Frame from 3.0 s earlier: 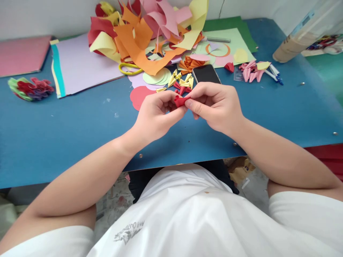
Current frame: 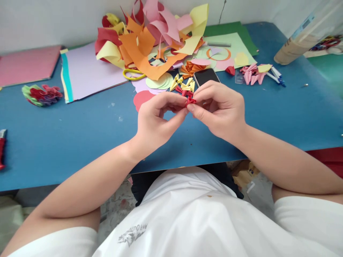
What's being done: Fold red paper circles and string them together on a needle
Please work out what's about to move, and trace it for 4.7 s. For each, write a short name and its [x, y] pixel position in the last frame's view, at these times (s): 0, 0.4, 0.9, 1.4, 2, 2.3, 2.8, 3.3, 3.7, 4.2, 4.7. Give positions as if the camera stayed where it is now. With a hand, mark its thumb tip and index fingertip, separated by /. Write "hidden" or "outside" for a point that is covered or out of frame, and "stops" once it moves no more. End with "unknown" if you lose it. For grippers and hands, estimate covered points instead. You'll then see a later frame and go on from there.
small folded red paper petal: [190, 101] [188, 101] [191, 102] [194, 104] [190, 99] [192, 101] [195, 103] [196, 105] [194, 107] [195, 108] [180, 96]
left hand: [192, 112]/[188, 107] [183, 108]/[187, 114] [185, 111]/[189, 112] [191, 113]/[191, 114] [190, 106]/[188, 104] [195, 109]/[190, 107] [195, 112]/[191, 115] [189, 113]/[192, 115] [191, 114]/[190, 115] [191, 115]/[195, 115] [192, 103]/[183, 101]
right hand: [185, 108]/[191, 110] [180, 108]/[187, 106] [183, 109]/[191, 111] [182, 117]/[191, 107] [183, 103]/[184, 101] [181, 104]/[188, 102] [180, 112]/[194, 108] [179, 117]/[197, 111] [178, 117]/[195, 113] [179, 118]/[198, 115] [175, 117]/[189, 114]

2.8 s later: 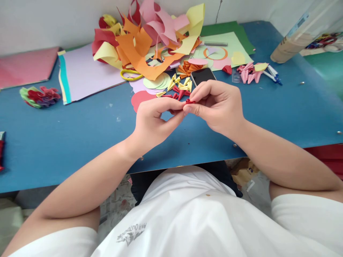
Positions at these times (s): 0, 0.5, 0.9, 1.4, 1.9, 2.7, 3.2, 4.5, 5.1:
small folded red paper petal: [189, 103] [190, 104] [188, 106] [189, 108] [174, 95] [174, 100] [174, 99] hidden hidden
thin metal needle: hidden hidden hidden hidden [185, 121] [187, 123] hidden [189, 112] [189, 112]
left hand: [190, 111]/[187, 114] [185, 112]/[188, 114] [187, 114]/[187, 115] [187, 114]/[191, 114] [187, 103]/[179, 101] [171, 107]/[175, 108] [154, 109]/[143, 101] [172, 98]/[176, 98] [184, 99]/[180, 98]
right hand: [176, 112]/[190, 107] [175, 116]/[193, 111] [174, 117]/[191, 113] [175, 118]/[194, 115] [171, 117]/[186, 114] [178, 120]/[178, 122] [182, 113]/[180, 115] [186, 99]/[185, 81] [187, 100]/[185, 97]

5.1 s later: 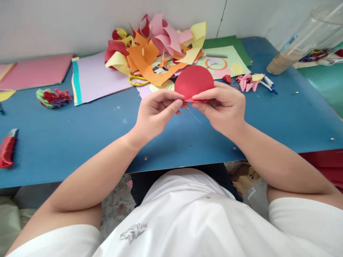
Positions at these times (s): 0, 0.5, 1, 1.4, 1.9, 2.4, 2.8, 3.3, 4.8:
red paper circle: hidden hidden [179, 99] [176, 103] [178, 103] [182, 101] [178, 100] [175, 103] [171, 111]
left hand: [189, 104]/[185, 103] [198, 107]/[182, 111] [194, 106]/[176, 112] unknown
right hand: [191, 105]/[189, 102] [186, 106]/[190, 110] [180, 107]/[191, 112] [181, 107]/[196, 112] [181, 110]/[200, 104] [177, 116]/[194, 94] [189, 101]/[206, 87] [182, 105]/[191, 108] [272, 58]/[296, 50]

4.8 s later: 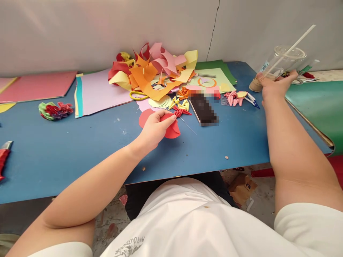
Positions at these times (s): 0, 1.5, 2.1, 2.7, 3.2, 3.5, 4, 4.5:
clear plastic drink cup with straw: [276, 69] [182, 175] [186, 173] [185, 171] stops
left hand: [182, 117]/[173, 119] [174, 116]/[171, 115] [174, 116]/[171, 115] [175, 116]/[175, 115] [177, 119]/[175, 114] stops
right hand: [254, 79]/[271, 74] [176, 155]/[169, 147] [181, 156]/[177, 142] [182, 155]/[177, 142] [181, 155]/[176, 141] stops

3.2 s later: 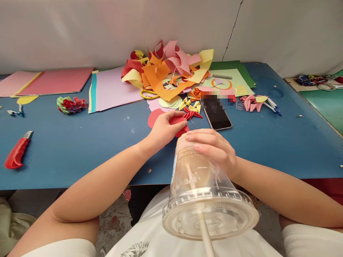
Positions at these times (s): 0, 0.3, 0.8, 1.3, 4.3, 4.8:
red paper circle: [180, 126] [179, 126] [180, 126] [180, 127] [179, 123] [186, 122]
clear plastic drink cup with straw: [203, 188] [203, 188] [203, 188] [203, 187] [302, 71] [300, 73]
left hand: [188, 121]/[186, 115] [188, 121]/[186, 114] [187, 122]/[186, 115] [187, 122]/[186, 115] [188, 119]/[182, 109] [194, 116]/[183, 116]
right hand: [192, 162]/[189, 148] [192, 162]/[189, 148] [190, 163]/[189, 149] [190, 163]/[189, 147] [273, 91]/[286, 91] [189, 115]/[192, 119]

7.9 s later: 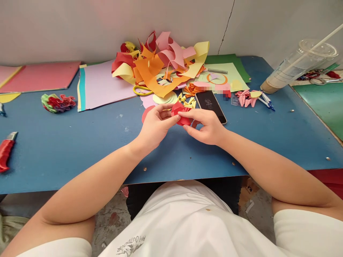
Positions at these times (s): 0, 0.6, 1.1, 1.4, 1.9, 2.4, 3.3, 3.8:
red paper circle: [182, 114] [183, 123] [183, 119] [181, 117] [181, 119] [181, 120] stops
left hand: [188, 118]/[177, 108] [185, 127]/[183, 115] [185, 118]/[180, 112] [192, 121]/[182, 113] [189, 122]/[182, 115] [189, 121]/[183, 116] [193, 122]/[183, 116] [192, 124]/[181, 117]
right hand: [185, 126]/[175, 118] [181, 123]/[185, 117] [179, 122]/[189, 124] stops

